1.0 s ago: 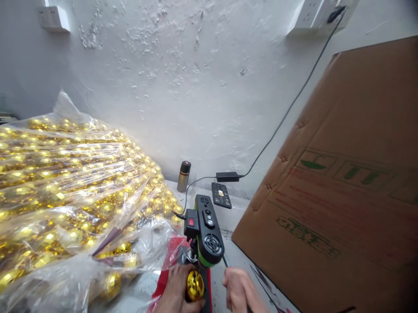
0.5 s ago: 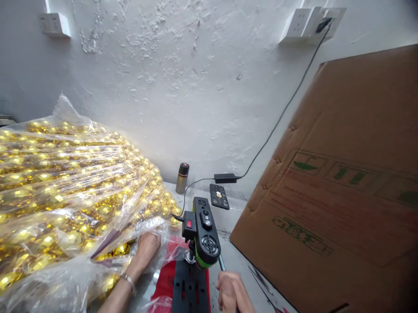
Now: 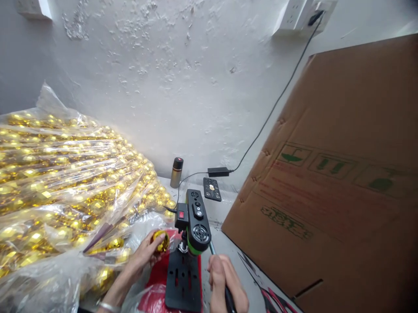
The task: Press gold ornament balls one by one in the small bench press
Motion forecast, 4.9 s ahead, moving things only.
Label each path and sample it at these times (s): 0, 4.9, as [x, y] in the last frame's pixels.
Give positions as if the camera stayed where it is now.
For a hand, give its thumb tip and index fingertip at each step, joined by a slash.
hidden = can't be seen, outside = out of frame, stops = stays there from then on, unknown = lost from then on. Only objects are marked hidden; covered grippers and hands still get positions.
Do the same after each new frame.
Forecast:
left hand: [165, 233]/[164, 234] [164, 248]/[167, 239]
right hand: [218, 256]/[207, 278] [215, 266]/[204, 285]

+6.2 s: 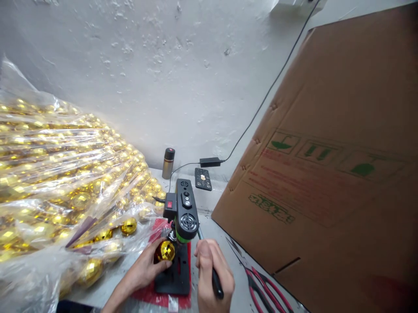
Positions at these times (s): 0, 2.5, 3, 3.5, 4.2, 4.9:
gold ornament ball: [166, 252] [177, 260] [177, 259] [177, 258] [174, 269] hidden
left hand: [167, 262]/[168, 239] [180, 270]/[177, 248] [181, 270]/[177, 248] [181, 268]/[177, 248] [177, 284]/[175, 256] [142, 221]/[138, 224]

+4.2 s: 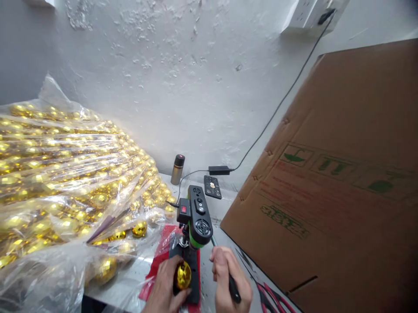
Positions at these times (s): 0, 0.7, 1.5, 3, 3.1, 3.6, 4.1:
bench press lever with black grip: [223, 265] [218, 273] [222, 268] [216, 272] stops
gold ornament ball: [139, 230] [145, 225] [178, 258] [184, 265] stops
left hand: [186, 292]/[183, 263] [152, 224]/[148, 226] [181, 264]/[176, 245] [188, 276]/[185, 254] stops
right hand: [215, 256]/[207, 268] [212, 263]/[204, 277] [217, 254]/[210, 275] [214, 269]/[202, 288] [214, 269]/[202, 288] [214, 273]/[202, 292] [214, 274]/[202, 291]

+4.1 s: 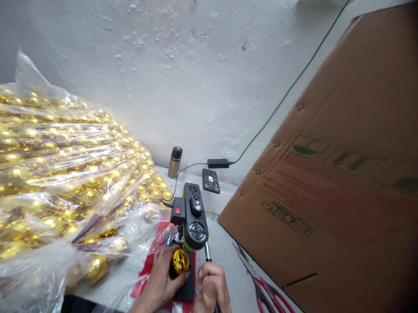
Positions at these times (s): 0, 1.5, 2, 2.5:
gold ornament ball: [180, 261] [168, 291] hidden hidden
left hand: [182, 272]/[180, 248] [162, 270]/[164, 251] unknown

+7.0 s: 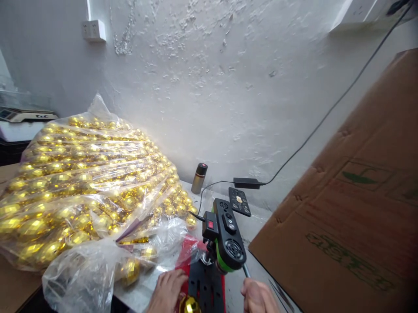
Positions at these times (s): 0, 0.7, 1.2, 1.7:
gold ornament ball: hidden [156, 227] [170, 245] [196, 273]
left hand: [185, 297]/[189, 275] [159, 227]/[160, 226] [176, 234]/[175, 238] [200, 279]/[197, 258]

